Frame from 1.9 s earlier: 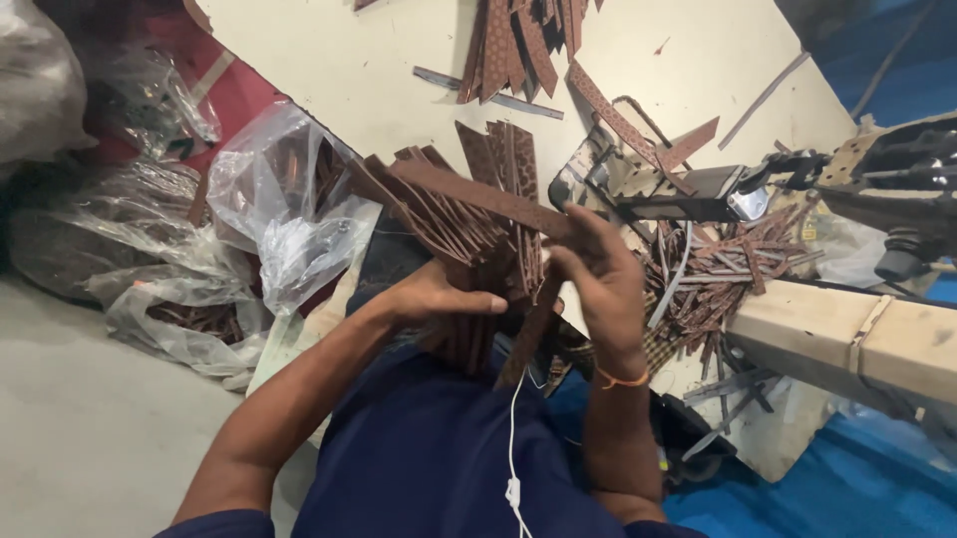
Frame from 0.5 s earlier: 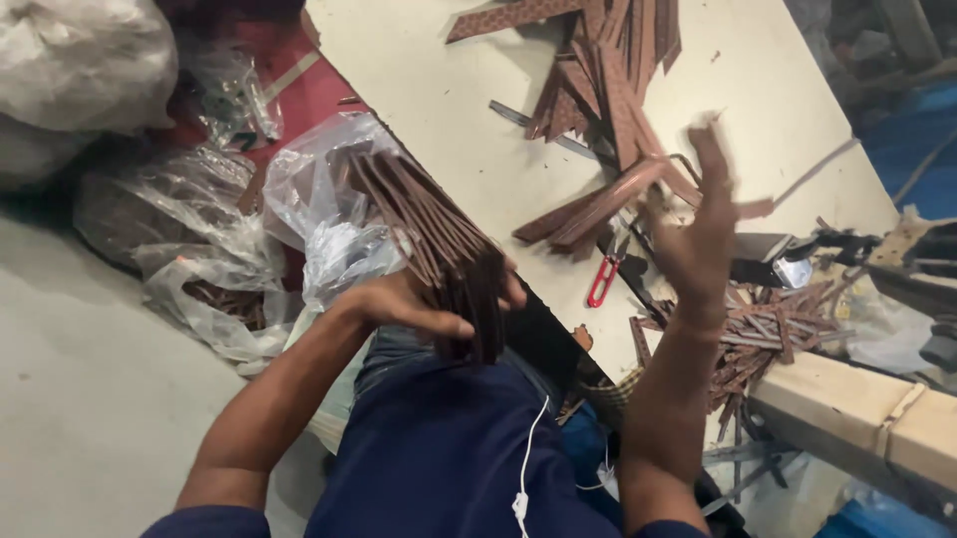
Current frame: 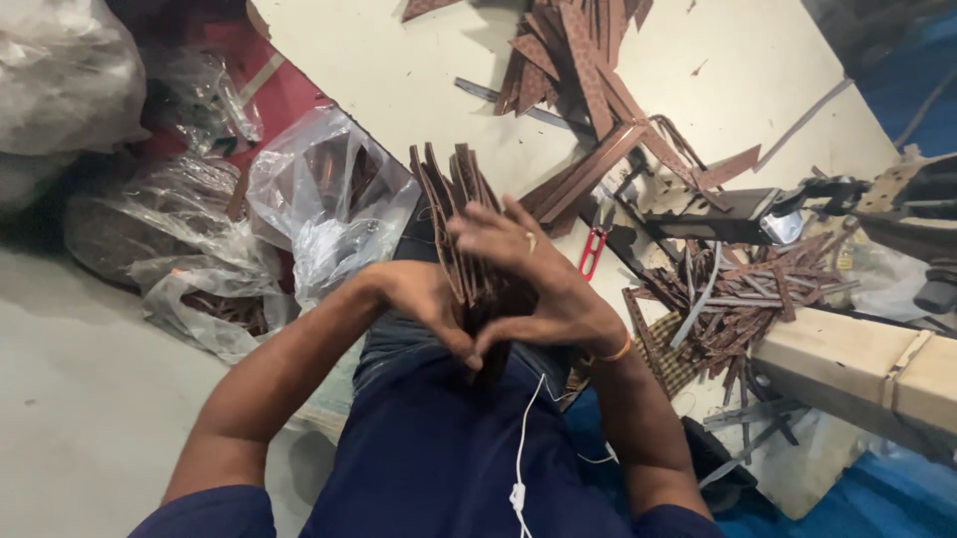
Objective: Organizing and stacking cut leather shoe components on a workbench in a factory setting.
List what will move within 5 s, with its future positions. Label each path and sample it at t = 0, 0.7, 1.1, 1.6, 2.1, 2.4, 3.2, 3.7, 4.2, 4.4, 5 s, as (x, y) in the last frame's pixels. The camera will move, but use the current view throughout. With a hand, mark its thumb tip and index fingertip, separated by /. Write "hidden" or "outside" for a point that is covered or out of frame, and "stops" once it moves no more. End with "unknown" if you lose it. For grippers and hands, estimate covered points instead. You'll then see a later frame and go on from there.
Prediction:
thick bundle of brown V-shaped leather strips: (467, 254) (494, 264) (494, 265) (498, 263) (498, 267) (494, 266) (487, 262) (506, 269) (491, 262) (500, 265) (491, 260)
left hand: (470, 363)/(483, 351) (489, 382)/(503, 356) (501, 374)/(511, 360) (503, 366)/(531, 337) (507, 364)/(529, 345) (507, 359)/(525, 338) (498, 348)/(498, 337) (506, 353)/(530, 331) (503, 354)/(515, 340) (505, 345)/(525, 330) (508, 347)/(546, 296)
right hand: (477, 345)/(463, 249) (499, 342)/(492, 287) (564, 294)/(552, 303) (530, 314)/(531, 285) (567, 329)/(563, 285) (614, 296)/(599, 300) (601, 296)/(613, 278) (609, 302)/(614, 320) (526, 306)/(527, 295) (599, 273)/(588, 281) (567, 282)/(553, 284)

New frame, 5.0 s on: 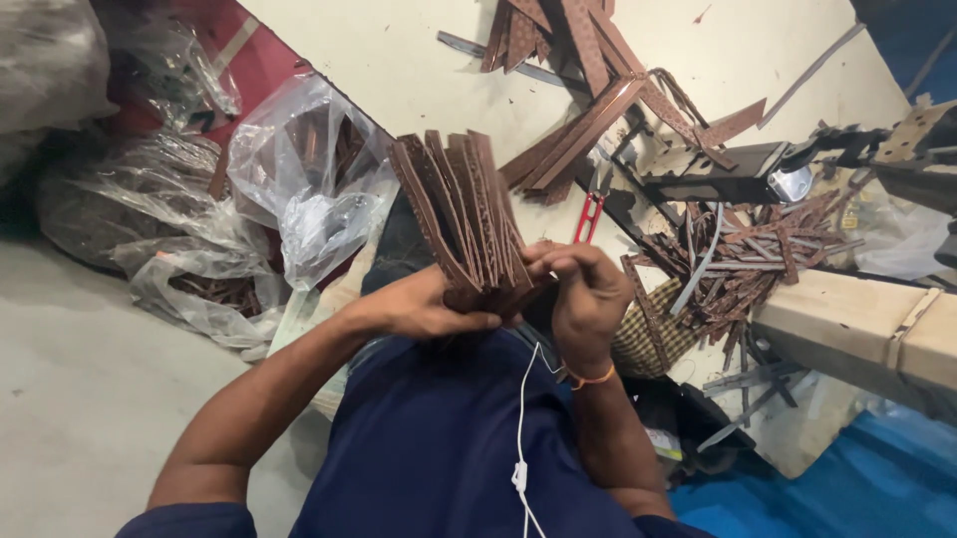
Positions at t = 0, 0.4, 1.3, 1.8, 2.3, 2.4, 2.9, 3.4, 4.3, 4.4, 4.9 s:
thick bundle of brown V-shaped leather strips: (471, 236) (461, 234) (420, 235) (430, 233) (436, 231) (440, 231) (397, 222) (395, 225) (355, 201) (305, 178) outside
thin bundle of brown V-shaped leather strips: (604, 90) (604, 90) (604, 90) (604, 90) (604, 90) (604, 90) (604, 90) (604, 90) (604, 90) (604, 90) (587, 66)
left hand: (495, 328)/(532, 271) (482, 319)/(501, 297) (411, 331)/(446, 305) (423, 334)/(451, 309) (443, 325)/(463, 302) (436, 326)/(460, 303) (436, 306)/(448, 277) (431, 310)/(438, 292) (433, 270)/(424, 245) (403, 229)/(387, 206) outside
right hand: (554, 256)/(540, 259) (647, 283)/(637, 268) (729, 240)/(708, 247) (485, 307)/(479, 273) (528, 276)/(520, 275) (549, 274)/(543, 264) (507, 291)/(521, 258) (566, 248)/(556, 252) (479, 212)/(482, 132) (548, 94)/(578, 47) (575, 76)/(620, 38)

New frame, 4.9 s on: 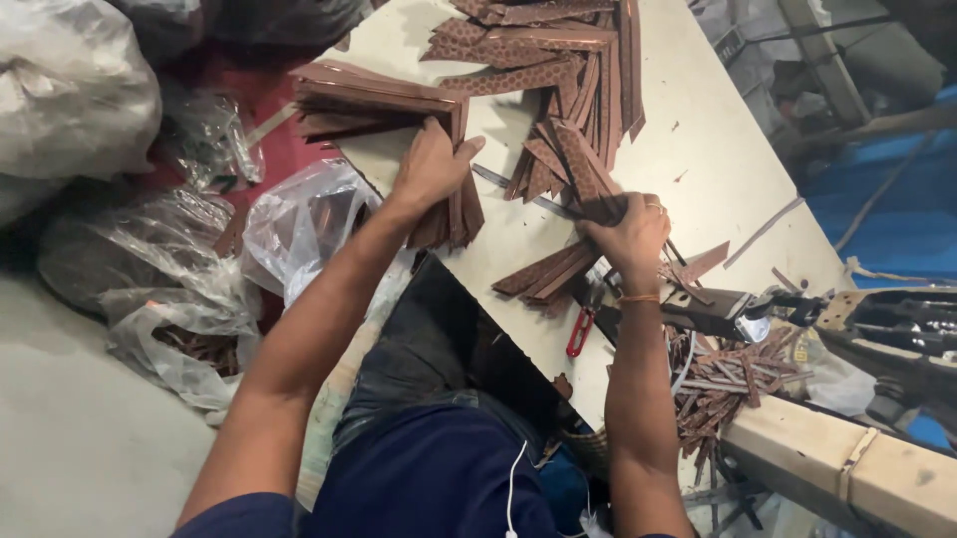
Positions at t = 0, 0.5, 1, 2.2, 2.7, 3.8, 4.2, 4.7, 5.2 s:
thick bundle of brown V-shaped leather strips: (419, 123) (466, 147) stops
thin bundle of brown V-shaped leather strips: (589, 217) (640, 257) (551, 333) (538, 374) (534, 368) (548, 353) (536, 346) (503, 330) (521, 350)
left hand: (481, 140)/(435, 129) (521, 257)/(507, 215) (540, 396)/(560, 336) (534, 397)/(553, 350) (534, 397)/(547, 341) (529, 424)/(532, 389) (530, 415)/(529, 383) (521, 393)/(501, 372) (528, 419)/(527, 378)
right hand: (580, 225)/(618, 202) (627, 258)/(666, 245) (528, 379)/(561, 309) (534, 406)/(555, 371) (586, 381)/(603, 347) (511, 413)/(529, 370) (545, 383)/(537, 386) (715, 413)/(689, 414) (564, 376)/(554, 379)

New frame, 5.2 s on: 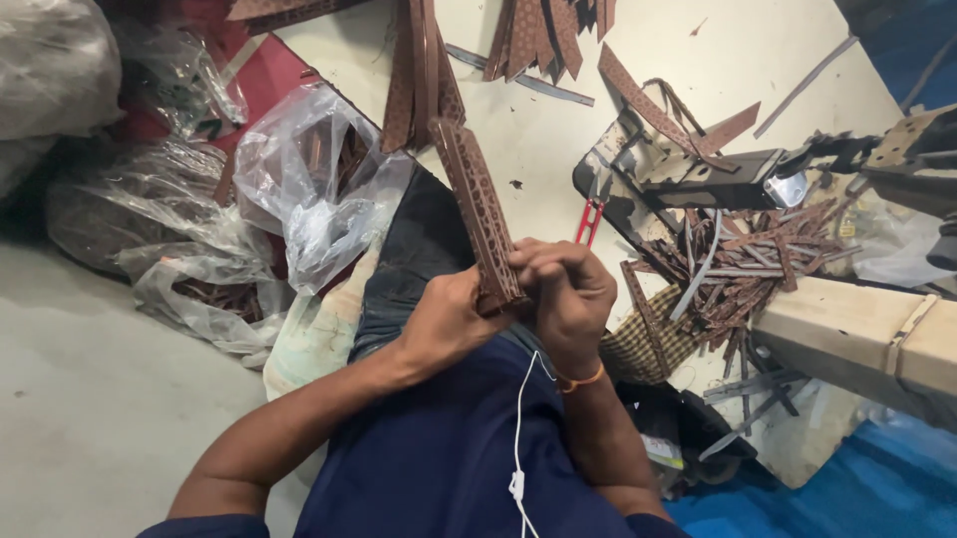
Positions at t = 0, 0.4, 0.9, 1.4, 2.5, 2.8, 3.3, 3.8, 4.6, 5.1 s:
thick bundle of brown V-shaped leather strips: (410, 33) (410, 33) (410, 33) (410, 33) (410, 33) (410, 33) outside outside outside outside
thin bundle of brown V-shaped leather strips: (484, 227) (389, 196) (428, 203) (440, 221) (329, 51) outside outside outside outside outside
stack of brown patterned V-shaped leather strips: (574, 18) (574, 18) (574, 18) (574, 18) (574, 18) (574, 18) outside outside outside (665, 176)
left hand: (520, 316)/(515, 275) (441, 268)/(408, 257) (435, 281)/(421, 264) (450, 292)/(427, 276) (433, 107)/(373, 92) (432, 11)/outside outside outside outside (620, 230)/(614, 208)
right hand: (546, 262)/(538, 267) (784, 332)/(743, 321) (516, 277)/(526, 286) (482, 267)/(483, 272) (541, 169)/(539, 162) outside outside outside outside (678, 209)/(685, 190)

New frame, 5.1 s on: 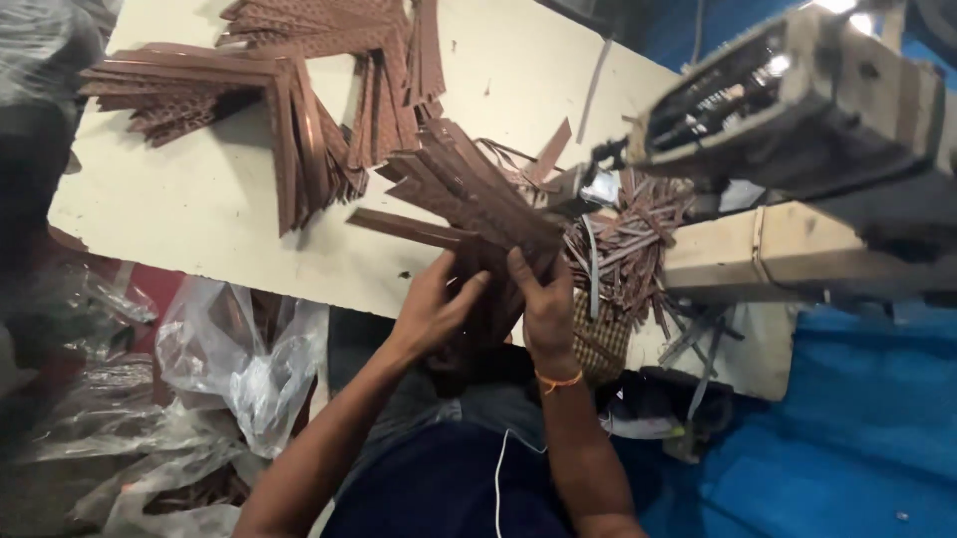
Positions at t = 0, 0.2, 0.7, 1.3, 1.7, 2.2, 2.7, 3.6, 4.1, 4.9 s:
stack of brown patterned V-shaped leather strips: (493, 232) (515, 272) (555, 299) (566, 290) (600, 291) (543, 304) (533, 308) (548, 356) (561, 350) (559, 344)
left hand: (489, 287)/(480, 267) (500, 298)/(494, 279) (527, 327)/(516, 306) (501, 308)/(495, 297) (495, 321)/(494, 302) (530, 323)/(509, 290) (528, 321)/(519, 308) (540, 397)/(537, 339) (554, 401)/(547, 337) (554, 393)/(554, 340)
right hand: (515, 253)/(517, 230) (520, 292)/(523, 262) (560, 307)/(550, 279) (586, 301)/(581, 275) (596, 297)/(617, 266) (570, 321)/(576, 280) (562, 311)/(571, 282) (560, 370)/(571, 305) (572, 404)/(592, 292) (534, 383)/(542, 326)

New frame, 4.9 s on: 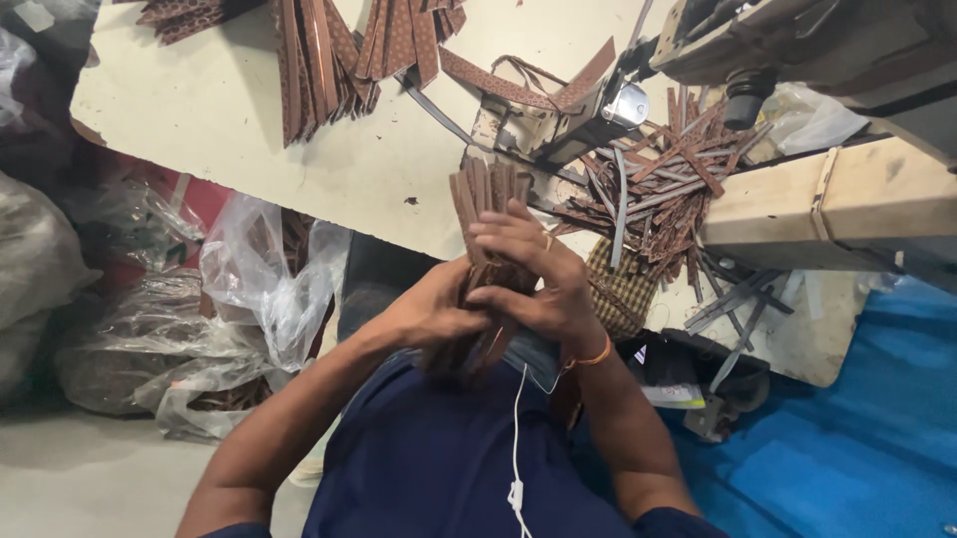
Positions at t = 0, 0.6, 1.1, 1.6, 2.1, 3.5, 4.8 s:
stack of brown patterned V-shaped leather strips: (490, 257) (478, 253) (491, 246) (473, 247) (483, 239) (471, 239) (459, 242)
left hand: (501, 320)/(514, 268) (501, 310)/(508, 259) (494, 323)/(494, 289) (490, 314)/(481, 265) (496, 312)/(478, 272) (493, 314)/(477, 266) (464, 321)/(453, 263)
right hand: (472, 302)/(480, 238) (491, 296)/(506, 211) (487, 278)/(482, 260) (702, 256)/(696, 251) (499, 287)/(499, 284) (493, 314)/(511, 258) (472, 310)/(487, 314)

